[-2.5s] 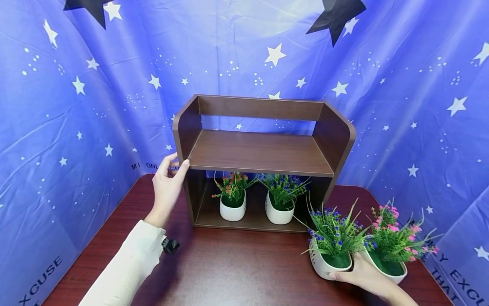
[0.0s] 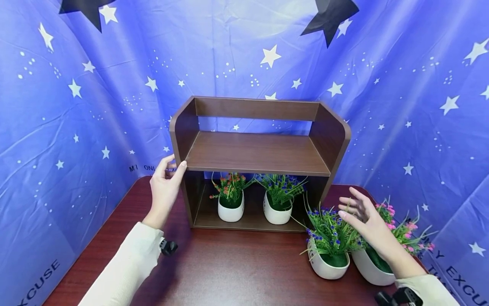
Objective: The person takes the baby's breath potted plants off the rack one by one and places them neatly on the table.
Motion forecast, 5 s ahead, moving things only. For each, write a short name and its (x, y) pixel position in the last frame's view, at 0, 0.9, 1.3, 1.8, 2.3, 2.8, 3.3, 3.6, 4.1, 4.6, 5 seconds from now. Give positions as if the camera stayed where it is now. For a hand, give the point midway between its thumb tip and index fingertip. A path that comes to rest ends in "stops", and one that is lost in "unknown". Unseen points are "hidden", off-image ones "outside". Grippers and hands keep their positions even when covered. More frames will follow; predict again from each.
left hand: (183, 159) (183, 159) (183, 159) (183, 159) (183, 159) (182, 161) (178, 165) (182, 171) (216, 191) (247, 209) (265, 215)
right hand: (351, 201) (345, 173) (341, 165) (335, 163) stops

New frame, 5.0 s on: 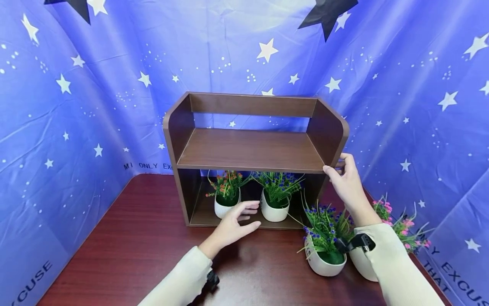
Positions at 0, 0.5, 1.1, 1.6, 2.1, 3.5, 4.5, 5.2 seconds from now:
blue flowers in white pot: (276, 200) (276, 200) (276, 200) (276, 200) (276, 200) (274, 212) (273, 234) (273, 243)
left hand: (263, 213) (271, 204) (274, 200) (278, 198) (278, 199) (273, 213) (271, 236) (274, 248)

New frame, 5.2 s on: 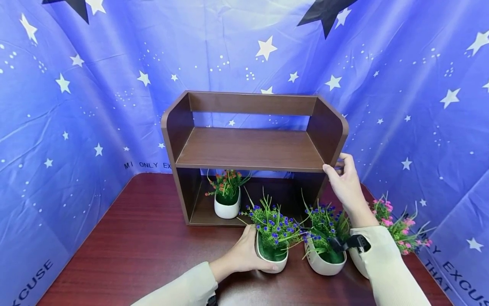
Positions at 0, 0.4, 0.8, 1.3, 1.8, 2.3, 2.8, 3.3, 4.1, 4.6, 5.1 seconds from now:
left hand: (274, 247) (276, 246) (270, 245) (256, 232) (239, 217) (224, 206) (227, 196) (233, 198) (232, 196) (231, 196) (230, 201)

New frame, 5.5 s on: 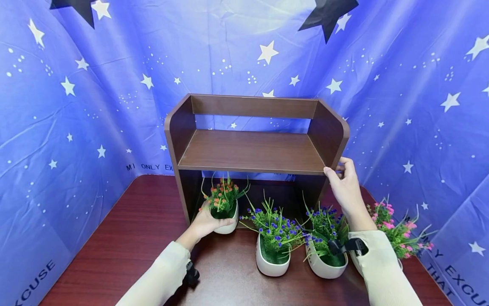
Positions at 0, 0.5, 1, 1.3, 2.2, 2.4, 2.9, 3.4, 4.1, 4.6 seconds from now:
orange flowers in white pot: (223, 208) (220, 217) (218, 225) (215, 230) (209, 238) stops
left hand: (227, 208) (226, 217) (223, 225) (221, 230) (217, 239) (217, 238) (216, 237) (208, 228) (205, 216) (204, 204)

